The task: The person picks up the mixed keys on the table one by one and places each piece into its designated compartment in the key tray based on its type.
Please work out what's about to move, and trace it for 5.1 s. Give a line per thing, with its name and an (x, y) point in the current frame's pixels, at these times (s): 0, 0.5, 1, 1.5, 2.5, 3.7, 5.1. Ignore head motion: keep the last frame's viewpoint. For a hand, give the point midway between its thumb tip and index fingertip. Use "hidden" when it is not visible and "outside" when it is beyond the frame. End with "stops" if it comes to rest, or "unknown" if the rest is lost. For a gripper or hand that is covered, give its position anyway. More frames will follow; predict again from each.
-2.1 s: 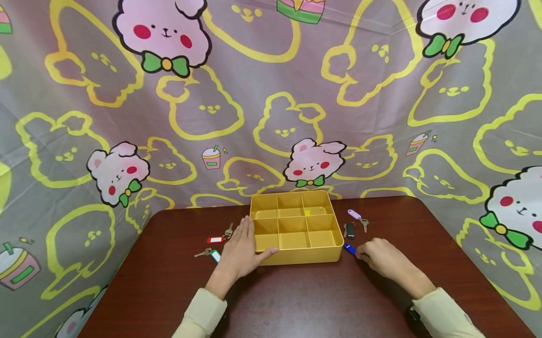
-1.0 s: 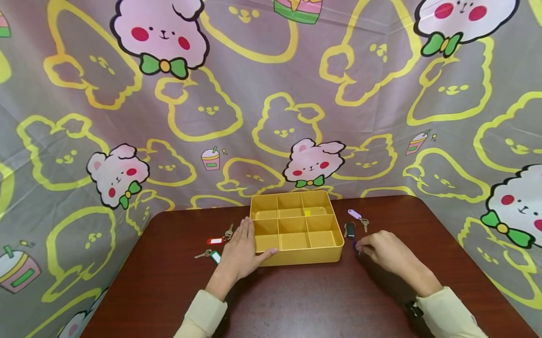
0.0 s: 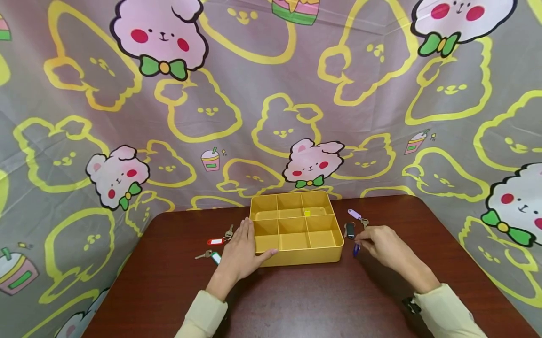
key with blue tag: (357, 249) (354, 247) (353, 243) (351, 240) (349, 233) (340, 224) (327, 217)
right hand: (358, 243) (356, 240) (355, 236) (354, 234) (354, 225) (343, 215) (328, 208)

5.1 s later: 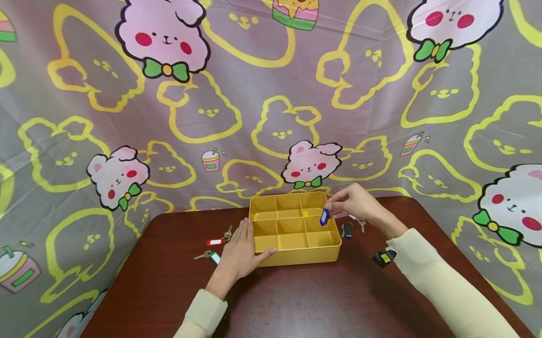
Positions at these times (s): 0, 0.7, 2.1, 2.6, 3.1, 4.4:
key with blue tag: (325, 217) (323, 216) (318, 219) (318, 221) (317, 224) (315, 241)
right hand: (326, 208) (325, 208) (320, 210) (318, 212) (317, 216) (316, 217)

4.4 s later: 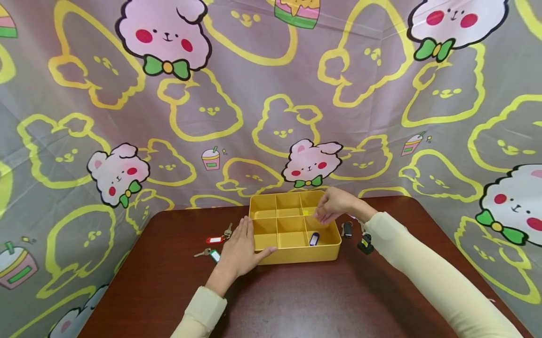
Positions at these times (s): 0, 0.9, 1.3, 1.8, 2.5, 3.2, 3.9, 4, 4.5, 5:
right hand: (316, 216) (322, 212) (328, 211) (335, 211) (341, 215) (344, 214) (346, 216) (347, 217) (346, 218) (347, 222)

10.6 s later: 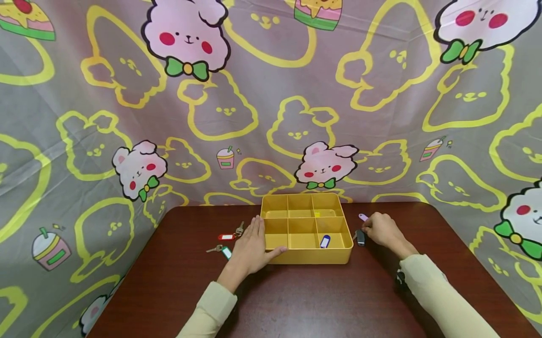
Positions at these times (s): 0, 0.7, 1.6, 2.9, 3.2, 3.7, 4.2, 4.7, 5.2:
key with black tag: (360, 237) (359, 236) (356, 230) (357, 223) (357, 221) (356, 218) (353, 215) (350, 213) (347, 209)
right hand: (364, 230) (365, 231) (363, 227) (362, 216) (363, 213) (362, 210) (359, 207) (355, 206) (353, 202)

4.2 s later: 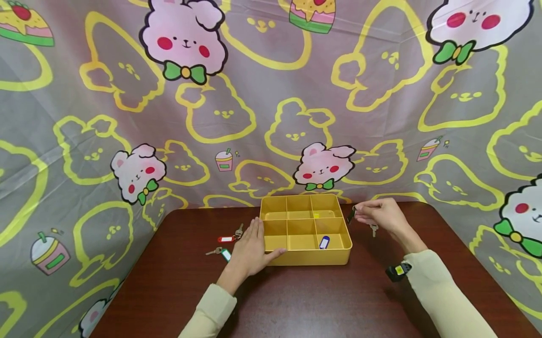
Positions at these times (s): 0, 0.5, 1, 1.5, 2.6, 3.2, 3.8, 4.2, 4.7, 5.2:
key with black tag: (351, 215) (348, 213) (345, 209) (340, 206) (327, 199) (316, 196) (310, 192) (306, 191) (303, 191) (300, 192)
right hand: (357, 207) (353, 206) (352, 202) (346, 198) (332, 189) (321, 186) (316, 182) (312, 181) (307, 181) (303, 183)

